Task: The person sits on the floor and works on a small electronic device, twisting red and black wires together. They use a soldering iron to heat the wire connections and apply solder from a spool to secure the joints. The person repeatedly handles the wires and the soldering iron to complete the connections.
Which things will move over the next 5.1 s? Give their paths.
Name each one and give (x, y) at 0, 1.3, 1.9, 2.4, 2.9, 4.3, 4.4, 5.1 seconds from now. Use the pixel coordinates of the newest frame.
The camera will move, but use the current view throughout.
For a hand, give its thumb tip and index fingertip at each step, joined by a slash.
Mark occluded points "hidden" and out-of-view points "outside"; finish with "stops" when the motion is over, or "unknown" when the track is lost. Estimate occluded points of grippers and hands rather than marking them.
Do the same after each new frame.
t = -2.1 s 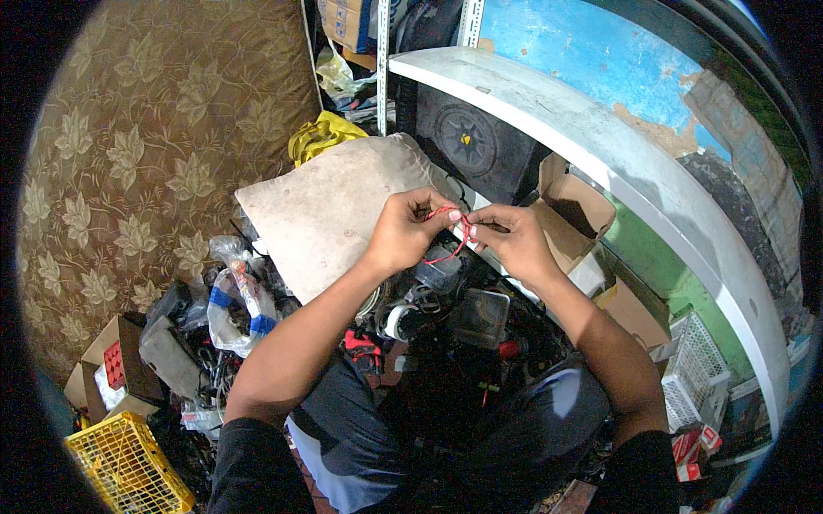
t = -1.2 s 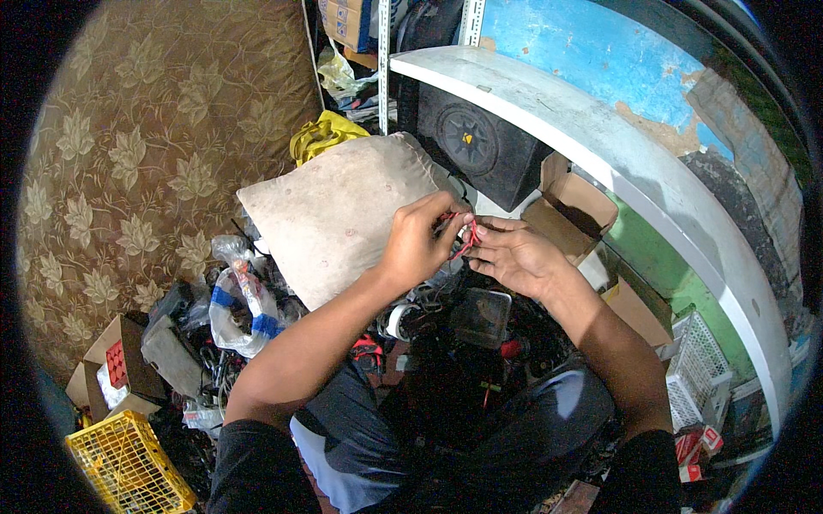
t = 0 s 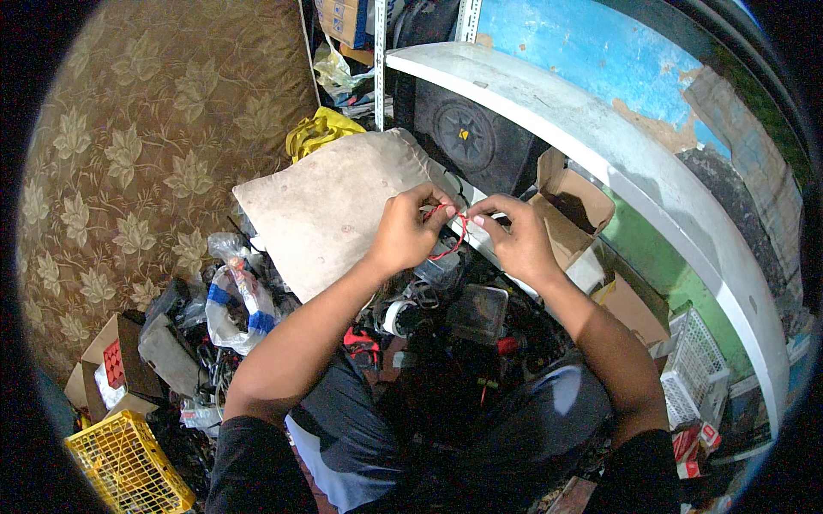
left hand: (449, 211)/(447, 207) (455, 214)/(441, 214) (460, 222)/(449, 223) (447, 232)/(450, 230) (451, 225)/(455, 226) (447, 195)/(447, 190) (446, 195)/(448, 190) (443, 207)/(452, 203)
right hand: (478, 219)/(475, 211) (462, 234)/(466, 224) (473, 232)/(469, 235) (487, 221)/(483, 222) (483, 210)/(485, 205) (467, 228)/(470, 217) (468, 230)/(471, 218) (474, 224)/(474, 210)

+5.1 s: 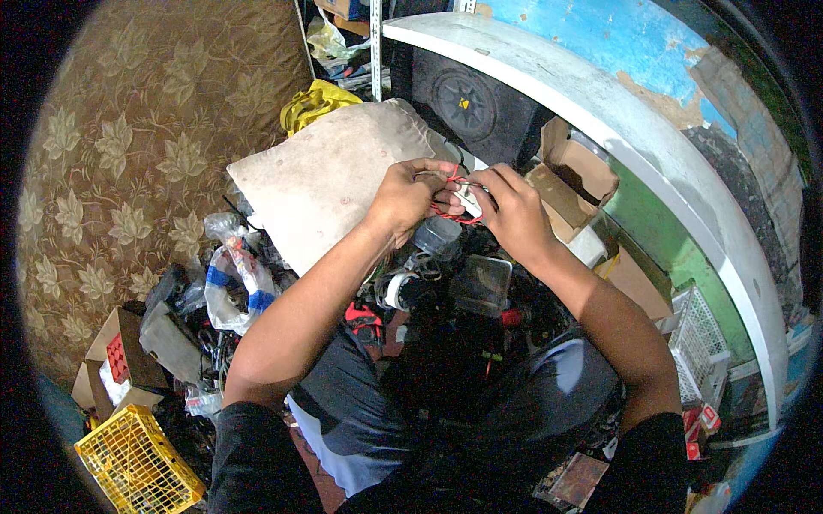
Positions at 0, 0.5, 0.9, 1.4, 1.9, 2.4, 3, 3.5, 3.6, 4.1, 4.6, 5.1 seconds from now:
coil of red and black wire: (458, 200) (446, 204) (443, 220) (452, 208) (450, 202) (444, 187) (454, 186) (457, 199) (458, 198) (455, 205) (447, 210) (473, 200)
left hand: (445, 175)/(453, 171) (457, 188)/(456, 183) (452, 204)/(458, 202) (460, 188)/(465, 184) (464, 175)/(466, 174) (446, 166)/(447, 165) (448, 173)/(453, 161) (443, 183)/(449, 166) (441, 183)/(450, 169) (461, 189)/(463, 185) (454, 195)/(455, 194) (466, 171)/(470, 171)
right hand: (477, 192)/(477, 178) (470, 198)/(475, 200) (480, 196)/(489, 190) (480, 191)/(481, 186) (469, 204)/(465, 207) (465, 200)/(465, 193) (467, 201)/(467, 196) (464, 198)/(469, 191) (467, 197)/(469, 193) (483, 186)/(487, 187) (506, 168)/(512, 166) (468, 197)/(474, 202)

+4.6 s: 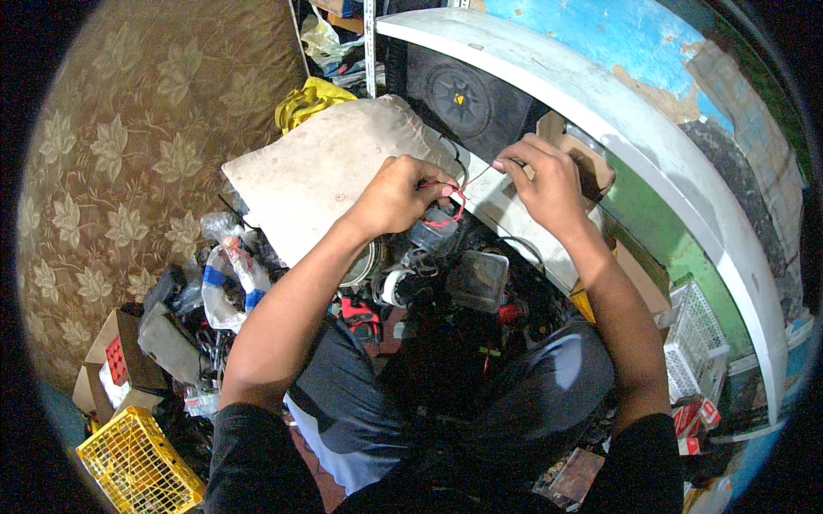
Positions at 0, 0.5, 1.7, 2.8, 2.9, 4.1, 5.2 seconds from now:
coil of red and black wire: (442, 206) (468, 195) (456, 183) (439, 209) (438, 209) (448, 183) (455, 194)
left hand: (449, 191)/(450, 189) (461, 166)/(465, 167) (448, 164)/(453, 164) (450, 199)/(451, 193) (448, 198)/(449, 193) (444, 157)/(447, 163) (461, 179)/(460, 175)
right hand: (502, 162)/(507, 160) (464, 193)/(470, 198) (468, 189)/(476, 181) (509, 154)/(517, 179) (508, 153)/(517, 177) (460, 193)/(463, 180) (502, 157)/(503, 161)

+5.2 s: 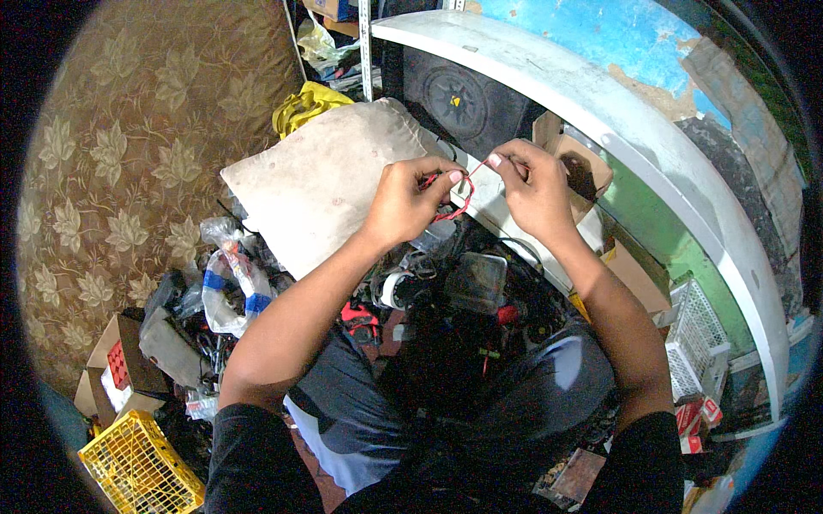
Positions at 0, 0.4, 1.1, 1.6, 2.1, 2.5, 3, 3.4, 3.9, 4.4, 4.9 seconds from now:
coil of red and black wire: (449, 195) (452, 195) (443, 193) (446, 192) (449, 194) (425, 201) (433, 199) (435, 206) (448, 204) (438, 189) (453, 187)
left hand: (455, 181)/(455, 176) (452, 166)/(457, 169) (441, 162)/(445, 166) (436, 162)/(441, 166) (452, 162)/(457, 163) (434, 169)/(434, 180) (437, 166)/(437, 178) (439, 170)/(442, 180) (449, 166)/(455, 172) (430, 152)/(435, 158) (438, 159)/(439, 164)
right hand: (496, 157)/(497, 161) (482, 168)/(486, 166) (495, 156)/(495, 157) (459, 191)/(458, 182) (486, 161)/(481, 168) (522, 139)/(525, 145) (484, 175)/(485, 167) (500, 172)/(499, 164) (479, 183)/(474, 176) (472, 172)/(472, 170) (472, 187)/(466, 173)

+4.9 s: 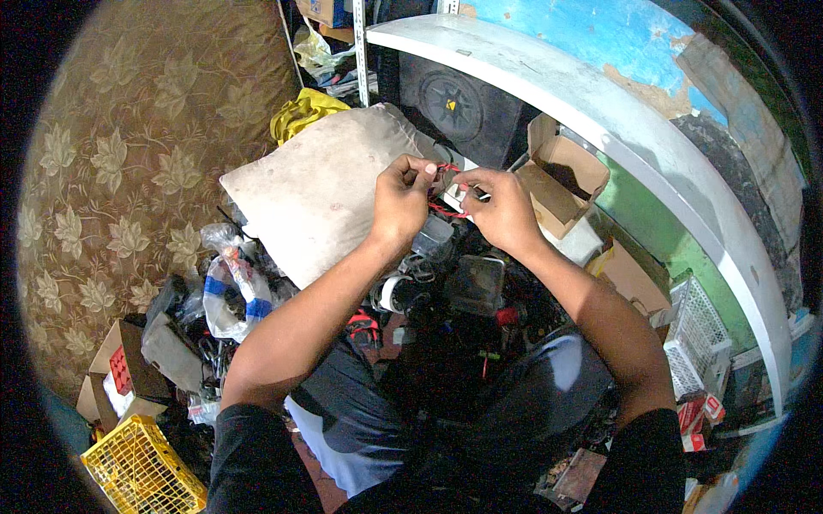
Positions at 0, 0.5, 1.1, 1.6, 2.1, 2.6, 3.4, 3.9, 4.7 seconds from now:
coil of red and black wire: (449, 191) (452, 199) (447, 202) (461, 206) (454, 210) (450, 206) (449, 203) (463, 200) (454, 211)
left hand: (433, 165)/(435, 169) (441, 171)/(447, 164) (453, 175)/(462, 173) (454, 176)/(462, 180) (449, 175)/(452, 182) (444, 170)/(449, 176) (436, 167)/(437, 172) (450, 172)/(450, 172) (449, 177)/(445, 178)
right hand: (468, 191)/(461, 178) (461, 194)/(460, 190) (485, 169)/(488, 169) (478, 171)/(478, 168) (464, 197)/(460, 194) (469, 192)/(464, 192) (450, 191)/(454, 202) (471, 181)/(465, 189) (465, 192)/(457, 199)

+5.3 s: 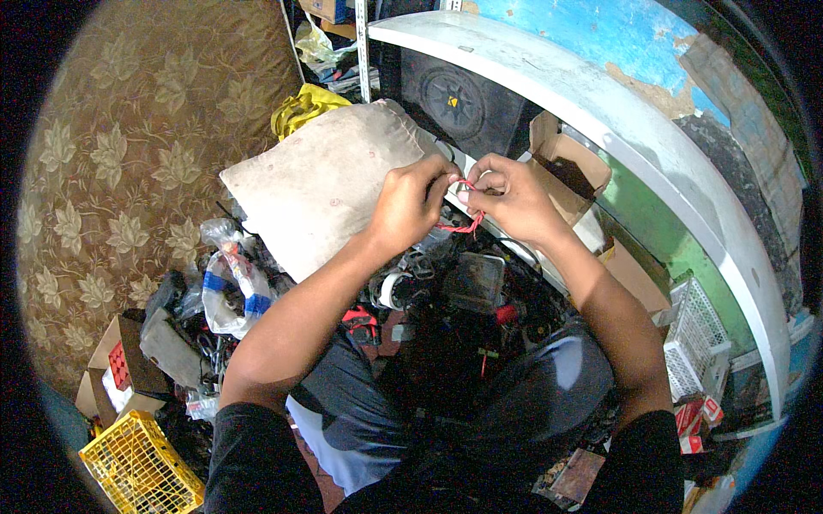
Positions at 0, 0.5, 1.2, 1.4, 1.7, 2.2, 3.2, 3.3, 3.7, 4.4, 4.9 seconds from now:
coil of red and black wire: (462, 207) (457, 210) (460, 215) (461, 213) (460, 211) (454, 214) (437, 226) (444, 217) (448, 202) (454, 197) (450, 203)
left hand: (451, 179)/(451, 175) (451, 186)/(452, 182) (454, 186)/(454, 183) (454, 182)/(453, 181) (448, 181)/(448, 179) (446, 189)/(448, 185) (440, 205)/(444, 200) (443, 196)/(447, 192) (444, 176)/(444, 173) (446, 178)/(448, 170) (446, 181)/(444, 178)
right hand: (462, 196)/(469, 188) (462, 201)/(468, 195) (463, 198)/(452, 199) (469, 192)/(457, 196) (465, 193)/(461, 194) (463, 202)/(469, 198) (471, 207)/(475, 199) (476, 197)/(477, 189) (469, 189)/(462, 181) (461, 194)/(462, 186) (460, 200)/(460, 200)

